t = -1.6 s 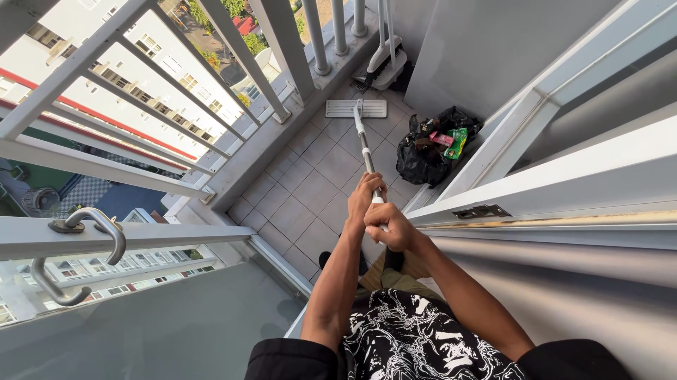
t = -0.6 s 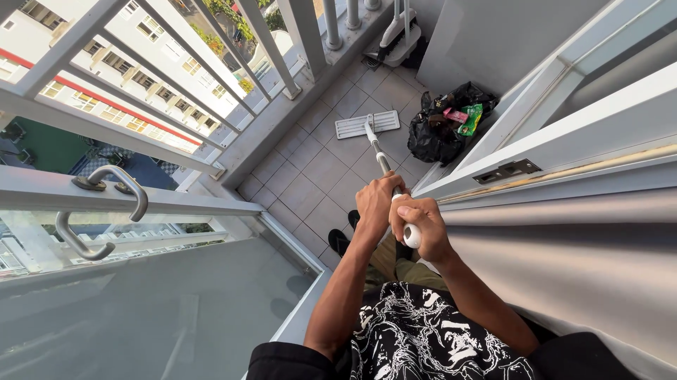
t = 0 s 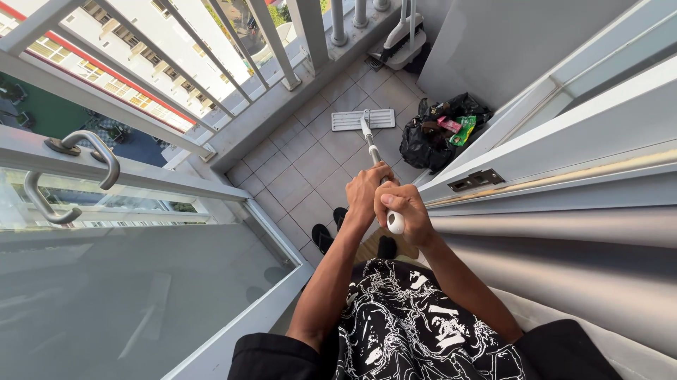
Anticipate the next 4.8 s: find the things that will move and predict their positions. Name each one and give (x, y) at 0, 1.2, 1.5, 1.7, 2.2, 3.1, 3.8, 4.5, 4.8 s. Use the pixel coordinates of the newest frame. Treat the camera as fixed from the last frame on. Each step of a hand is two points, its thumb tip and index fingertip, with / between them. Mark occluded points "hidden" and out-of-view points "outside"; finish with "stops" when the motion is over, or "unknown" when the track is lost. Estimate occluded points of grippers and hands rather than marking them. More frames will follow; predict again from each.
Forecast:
white flat mop: (373, 151) (341, 265) (336, 269) (339, 250) (347, 225) (315, 288) (278, 249) (259, 277) (254, 265)
left hand: (393, 184)/(390, 181) (367, 283)/(368, 280) (367, 279)/(368, 276) (367, 260)/(367, 259) (373, 240)/(373, 238) (353, 293)/(351, 288) (319, 265)/(314, 262) (309, 273)/(301, 285) (299, 264)/(292, 277)
right hand: (388, 198)/(386, 222) outside/(342, 379) outside/(337, 378) (343, 361)/(342, 349) (366, 323)/(358, 311) outside (287, 342)/(280, 338) outside/(260, 369) outside/(246, 369)

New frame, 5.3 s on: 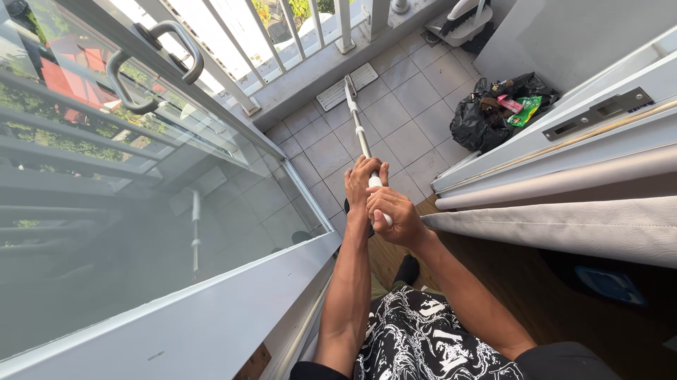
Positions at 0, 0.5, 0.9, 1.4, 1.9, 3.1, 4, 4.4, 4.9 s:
white flat mop: (360, 131) (362, 149) (352, 133) (353, 137) (361, 150) (350, 138) (337, 139) (338, 133) (375, 166)
left hand: (387, 163)/(381, 170) (398, 165)/(390, 175) (387, 155)/(381, 166) (389, 161)/(381, 170) (399, 162)/(392, 173) (381, 166)/(374, 175) (370, 156)/(366, 169) (372, 161)/(366, 170) (416, 196)/(407, 194)
right hand: (374, 207)/(375, 212) (397, 201)/(383, 205) (380, 204)/(364, 194) (387, 195)/(384, 199) (402, 200)/(397, 204) (372, 211)/(372, 207) (360, 205)/(351, 202) (365, 206)/(364, 205) (421, 234)/(418, 235)

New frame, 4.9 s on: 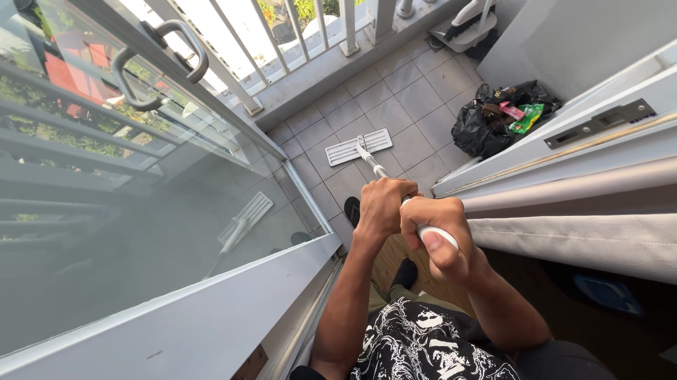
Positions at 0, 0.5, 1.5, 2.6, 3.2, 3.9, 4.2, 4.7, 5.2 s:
white flat mop: (379, 170) (372, 149) (380, 159) (363, 140) (376, 159) (376, 134) (375, 132) (382, 151) (378, 135)
left hand: (419, 200)/(410, 199) (403, 176)/(394, 185) (416, 183)/(405, 183) (388, 182)/(380, 182) (396, 202)/(399, 195) (419, 182)/(402, 158) (414, 175)/(403, 173) (423, 201)/(412, 190) (407, 189)/(406, 174)
right hand: (425, 240)/(422, 240) (395, 232)/(395, 228) (414, 212)/(399, 218) (371, 229)/(372, 231) (396, 230)/(395, 236) (395, 203)/(388, 205) (394, 212)/(380, 209) (390, 215)/(385, 199) (389, 212)/(376, 198)

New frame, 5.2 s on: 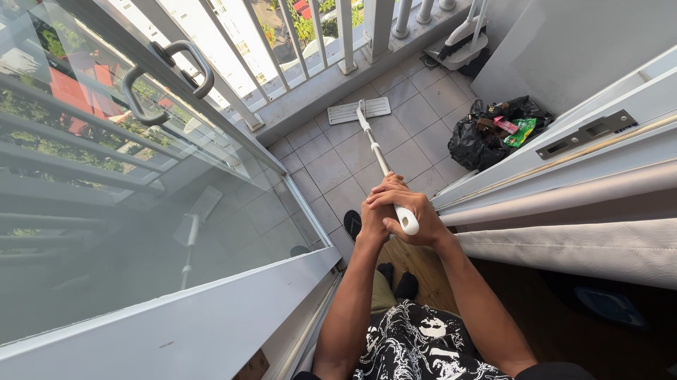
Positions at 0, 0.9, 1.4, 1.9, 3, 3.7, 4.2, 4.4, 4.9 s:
white flat mop: (376, 147) (374, 165) (365, 148) (361, 164) (343, 158) (343, 156) (341, 157) (341, 162) (347, 174)
left hand: (404, 199)/(403, 184) (407, 209)/(396, 199) (397, 195)/(387, 196) (411, 207)/(396, 207) (382, 196)/(374, 189) (381, 198)/(375, 186) (378, 193)/(371, 192) (375, 189)/(368, 191) (393, 191)/(377, 183)
right hand: (385, 221)/(373, 206) (386, 242)/(365, 203) (381, 223)/(374, 182) (404, 241)/(374, 196) (361, 217)/(349, 204) (363, 219)/(348, 205) (360, 215)/(348, 203) (355, 205)/(343, 194) (361, 206)/(341, 191)

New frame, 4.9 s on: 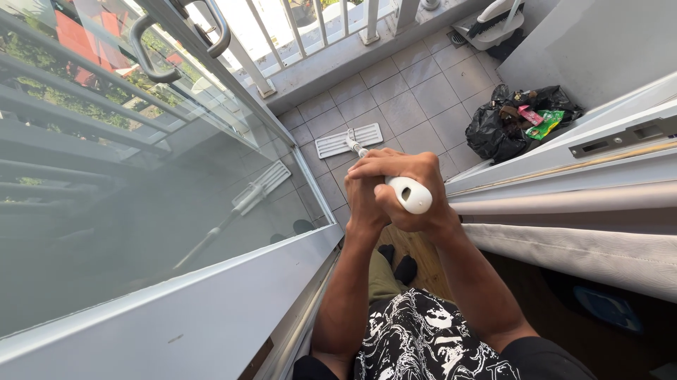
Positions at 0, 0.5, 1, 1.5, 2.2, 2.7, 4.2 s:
white flat mop: (363, 153) (354, 131) (349, 131) (346, 142) (342, 144) (342, 126) (385, 113)
left hand: (408, 175)/(392, 165) (394, 172)/(385, 162) (382, 170)/(377, 169) (386, 161)/(376, 154) (384, 163)/(377, 149) (364, 144)/(359, 142) (390, 127)/(382, 126)
right hand: (377, 189)/(356, 171) (371, 188)/(356, 172) (369, 196)/(356, 182) (362, 180)/(346, 165) (365, 177)/(345, 175) (378, 167)/(375, 169) (398, 84)/(366, 83)

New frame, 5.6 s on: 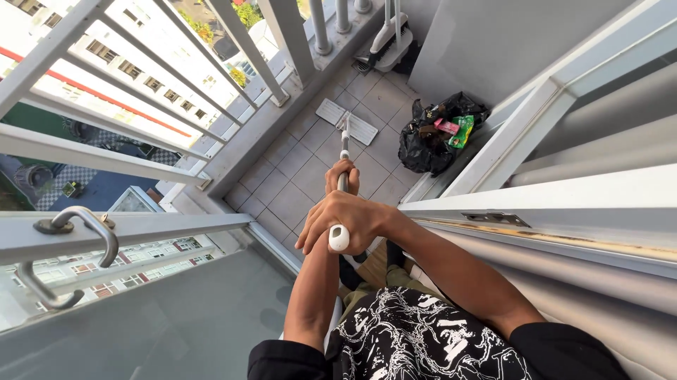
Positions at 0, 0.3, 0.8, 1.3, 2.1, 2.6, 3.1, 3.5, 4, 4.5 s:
white flat mop: (345, 155) (353, 126) (366, 110) (385, 141) (388, 108) (373, 142) (356, 204) (304, 267) (308, 298) (300, 292)
left hand: (356, 168)/(348, 165) (364, 144)/(356, 141) (380, 135)/(375, 132) (396, 162)/(392, 162) (402, 132)/(397, 132) (388, 166)/(384, 165) (374, 211)/(370, 212) (353, 251)/(346, 246) (328, 275)/(324, 278) (347, 259)/(342, 261)
right hand: (335, 249)/(309, 250) (350, 217)/(324, 211) (367, 190)/(349, 181) (378, 217)/(372, 210) (397, 169)/(389, 165) (378, 217)/(375, 217) (359, 287)/(340, 282) (324, 324)/(310, 323) (313, 329)/(305, 323) (362, 322)/(331, 325)

